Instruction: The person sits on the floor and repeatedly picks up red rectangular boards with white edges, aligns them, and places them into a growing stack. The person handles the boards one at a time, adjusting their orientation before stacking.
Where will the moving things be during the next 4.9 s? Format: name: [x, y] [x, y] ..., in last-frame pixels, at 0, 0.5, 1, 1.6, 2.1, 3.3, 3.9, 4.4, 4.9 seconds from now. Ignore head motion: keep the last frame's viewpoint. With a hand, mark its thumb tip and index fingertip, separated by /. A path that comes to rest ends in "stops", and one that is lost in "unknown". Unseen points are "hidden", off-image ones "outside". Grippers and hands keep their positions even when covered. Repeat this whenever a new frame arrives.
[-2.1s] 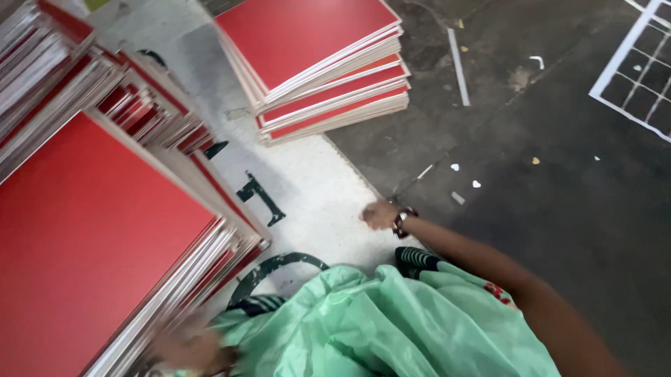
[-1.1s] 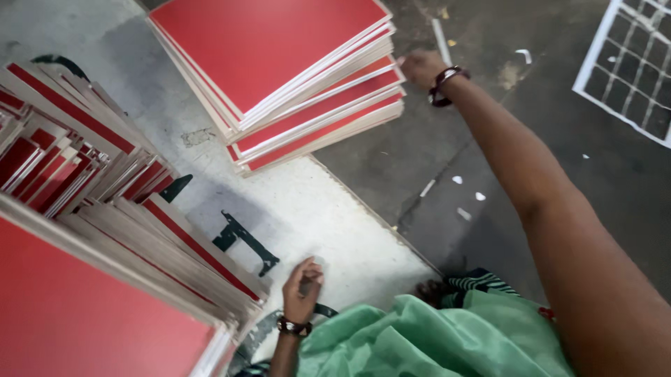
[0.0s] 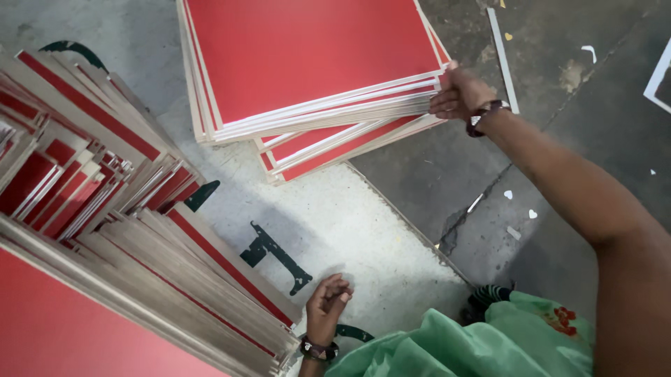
bundle of red boards with white edges: [312, 54] [307, 54] [332, 148] [338, 155] [344, 176] [467, 254] [447, 250] [433, 256] [420, 270]
left hand: [346, 294]/[341, 275] [347, 287]/[342, 268] [339, 285]/[328, 259] [333, 287]/[307, 267] [336, 283]/[311, 265] [368, 268]/[368, 265] [285, 233]/[225, 219] [253, 238]/[236, 229] [260, 111]/[251, 97]
right hand: [445, 59]/[431, 87] [412, 73]/[407, 93] [404, 246]/[380, 248] [424, 270]/[417, 281] [395, 127]/[407, 106] [472, 262]/[513, 225] [578, 249]/[611, 181] [564, 259]/[579, 210] [513, 375]/[531, 334]

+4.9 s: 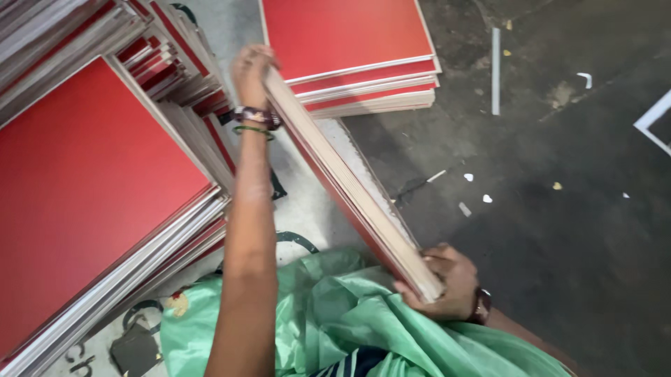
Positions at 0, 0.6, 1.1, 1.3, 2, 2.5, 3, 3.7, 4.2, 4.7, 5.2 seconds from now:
bundle of red boards with white edges: [349, 183] [338, 192] [340, 188] [338, 189] [341, 190] [333, 191] [349, 185] [330, 193] [329, 192] [346, 186] [329, 190]
red board with white edges: hidden hidden [314, 187] [315, 190] [306, 190] [331, 176] [374, 152] [391, 150] [406, 126] [423, 101] [423, 101]
left hand: [267, 45]/[266, 37] [326, 153]/[280, 119] [329, 152]/[281, 119] [327, 153]/[279, 119] [325, 153]/[277, 118] [320, 157]/[276, 121] [335, 146]/[287, 110] [316, 158]/[272, 121] [313, 159]/[270, 122] [334, 147]/[284, 112] [318, 155]/[274, 120]
right hand: [400, 284]/[422, 254] [375, 220]/[363, 195] [373, 200]/[362, 175] [388, 189]/[375, 174] [363, 186]/[353, 178] [343, 172]/[334, 165] [355, 154]/[348, 154] [394, 149]/[389, 124] [424, 128]/[427, 97] [391, 147]/[394, 120] [416, 148]/[420, 139]

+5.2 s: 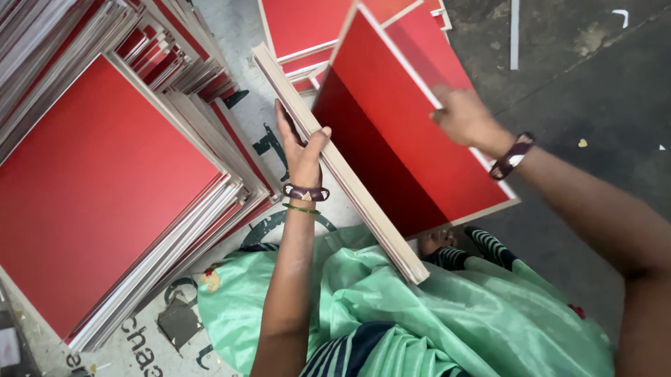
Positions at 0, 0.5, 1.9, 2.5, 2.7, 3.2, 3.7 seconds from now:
red board with white edges: [407, 134] [382, 102] [382, 102] hidden hidden hidden hidden
red board with white edges: hidden hidden [386, 142] [394, 111] [394, 111] [394, 111] hidden
red board with white edges: hidden hidden hidden hidden hidden [400, 138] [393, 111]
right hand: [427, 114]/[431, 104] [392, 122]/[390, 103] [407, 124]/[405, 93] [382, 143]/[378, 127] [355, 153]/[348, 146] [419, 128]/[421, 101] [376, 151]/[367, 137]

